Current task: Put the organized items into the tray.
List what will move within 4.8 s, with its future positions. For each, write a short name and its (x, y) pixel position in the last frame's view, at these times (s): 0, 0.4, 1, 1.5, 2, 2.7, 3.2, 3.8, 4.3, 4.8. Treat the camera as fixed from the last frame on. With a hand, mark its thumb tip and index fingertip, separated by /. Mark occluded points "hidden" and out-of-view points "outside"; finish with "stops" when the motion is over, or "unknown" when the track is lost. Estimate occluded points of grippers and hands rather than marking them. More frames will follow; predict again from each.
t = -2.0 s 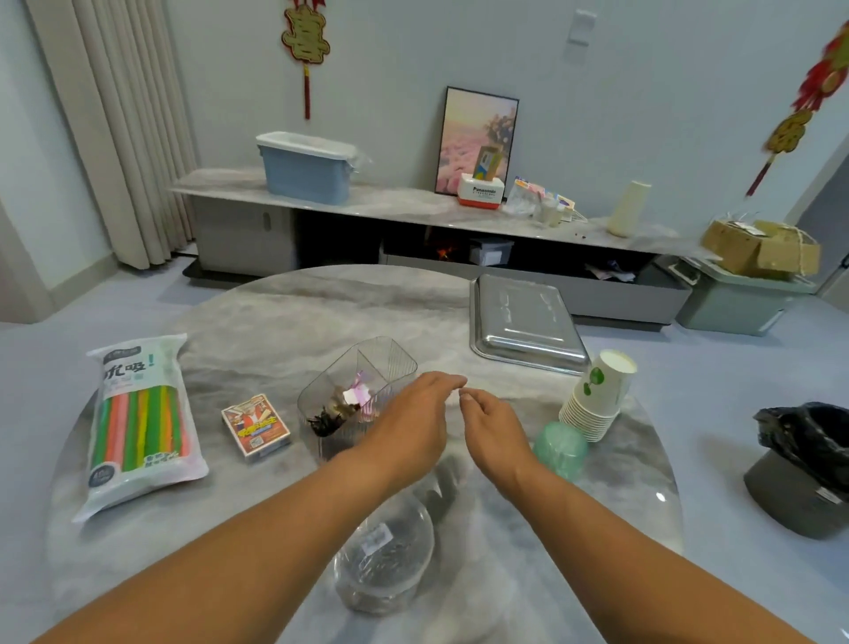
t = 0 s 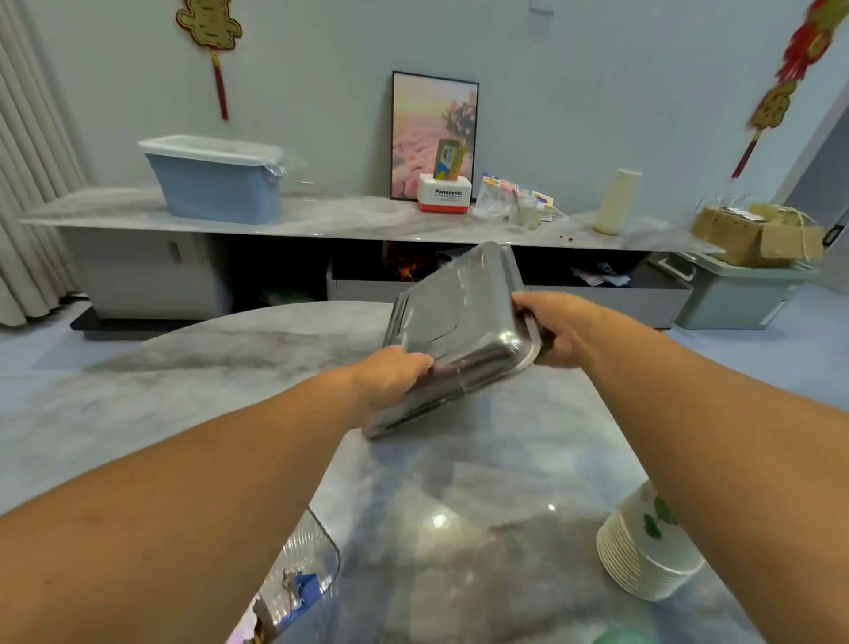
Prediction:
stainless steel tray: (454, 335) (398, 277) (224, 286) outside outside (325, 489) (330, 498) (335, 508) (327, 521) (333, 517)
clear ribbed organizer with clips: (289, 584) (289, 584) (289, 584) (252, 596) (414, 519) (395, 327) (396, 384) (384, 392) (378, 384) (378, 384)
left hand: (430, 363)/(425, 370) (373, 318)/(372, 297) (200, 299)/(224, 299) outside outside (282, 536)/(307, 524) unknown
right hand: (506, 306)/(494, 314) (376, 179)/(376, 200) (448, 287)/(417, 301) (314, 574)/(323, 616) (487, 482)/(491, 502) (458, 308)/(470, 302) (426, 368)/(443, 354) (413, 406)/(427, 383) (406, 565)/(388, 568) outside

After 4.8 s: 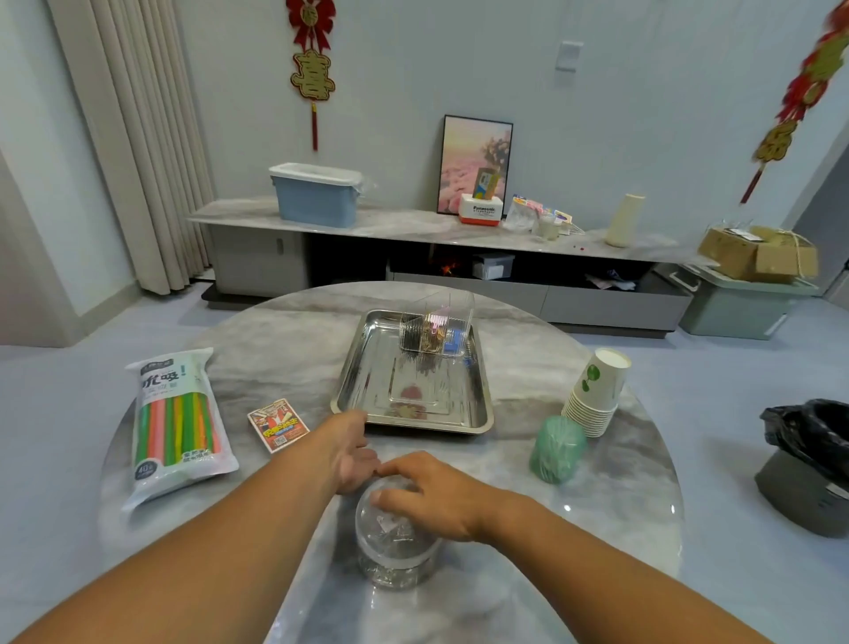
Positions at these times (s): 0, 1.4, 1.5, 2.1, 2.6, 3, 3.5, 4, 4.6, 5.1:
round clear lidded jar: (397, 534) (431, 373) (435, 367) (426, 351) (445, 354) (441, 352) stops
green plastic cup: (558, 449) (558, 449) (558, 449) (496, 363) (456, 312) (457, 314) (459, 321) stops
stack of white paper cups: (596, 392) (596, 392) (596, 392) (596, 392) (596, 392) (596, 392) (596, 392) (598, 384) (530, 353) (458, 379)
playing card box: (279, 425) (279, 425) (279, 425) (279, 425) (279, 425) (279, 425) (279, 425) (279, 425) (279, 425) (300, 428)
left hand: (374, 416)/(368, 446) (459, 405)/(415, 338) (464, 392)/(414, 336) (436, 376)/(416, 331) (458, 375)/(435, 336) (446, 384)/(432, 338) (392, 393)/(382, 361) (418, 413)/(425, 405) (399, 393)/(402, 372) (311, 455)/(282, 402)
right hand: (371, 494)/(367, 469) (445, 359)/(460, 346) (494, 382)/(510, 362) (485, 369)/(507, 343) (441, 325)/(465, 292) (436, 327)/(475, 287) (506, 389)/(527, 390) (554, 394)/(632, 392) (494, 376)/(534, 360) (434, 406)/(471, 382)

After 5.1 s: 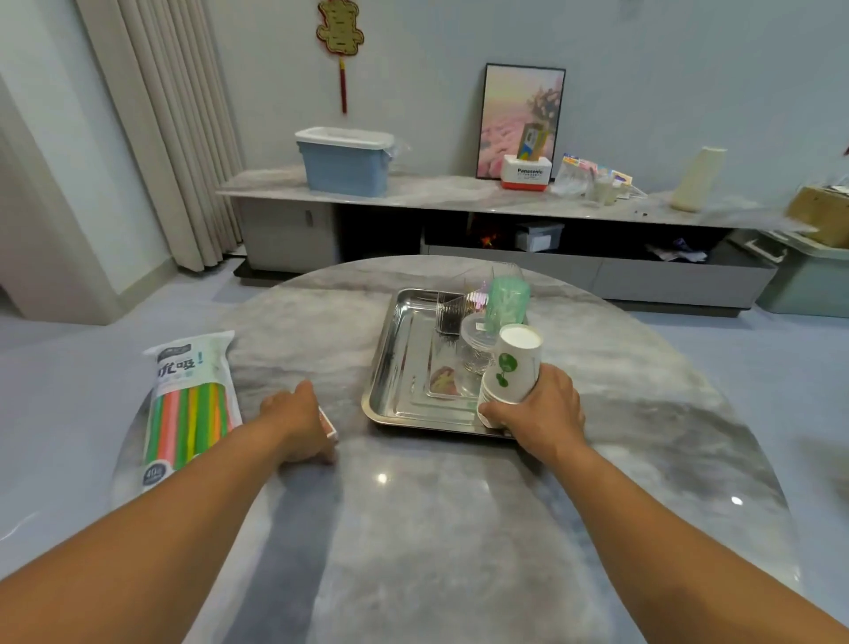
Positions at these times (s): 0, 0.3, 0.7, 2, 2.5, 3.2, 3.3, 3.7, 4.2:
playing card box: (325, 426) (312, 408) (467, 366) (476, 378) stops
left hand: (338, 457)/(306, 394) (325, 428)/(301, 374) (476, 405)/(466, 330) (501, 398)/(472, 389) (493, 406)/(456, 353) (452, 371)/(440, 335) (411, 366)/(407, 337) (366, 415)/(372, 375) (237, 439)/(167, 419)
right hand: (478, 405)/(522, 376) (479, 408)/(519, 369) (480, 406)/(520, 369) (545, 409)/(563, 347) (538, 419)/(554, 368) (532, 432)/(562, 376) (532, 436)/(565, 382) (515, 456)/(558, 426) (385, 467)/(378, 469)

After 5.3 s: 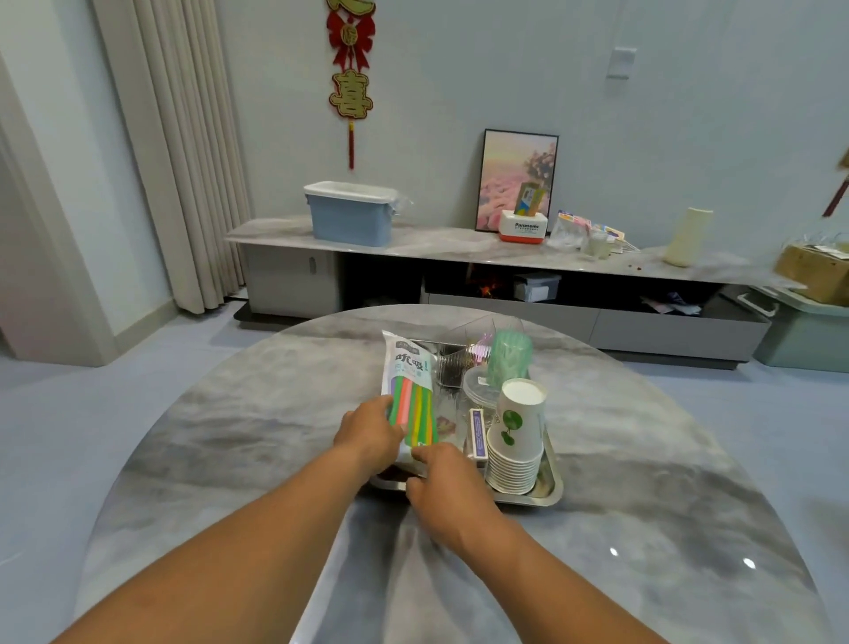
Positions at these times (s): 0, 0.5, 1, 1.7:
stainless steel tray: (462, 422) (462, 422) (460, 418) (456, 353)
left hand: (404, 421)/(390, 394) (407, 464)/(396, 428) (382, 459)/(378, 451) (404, 377)/(398, 374)
right hand: (416, 478)/(405, 463) (518, 483)/(520, 486) (553, 488)/(557, 480) (525, 389)/(528, 384)

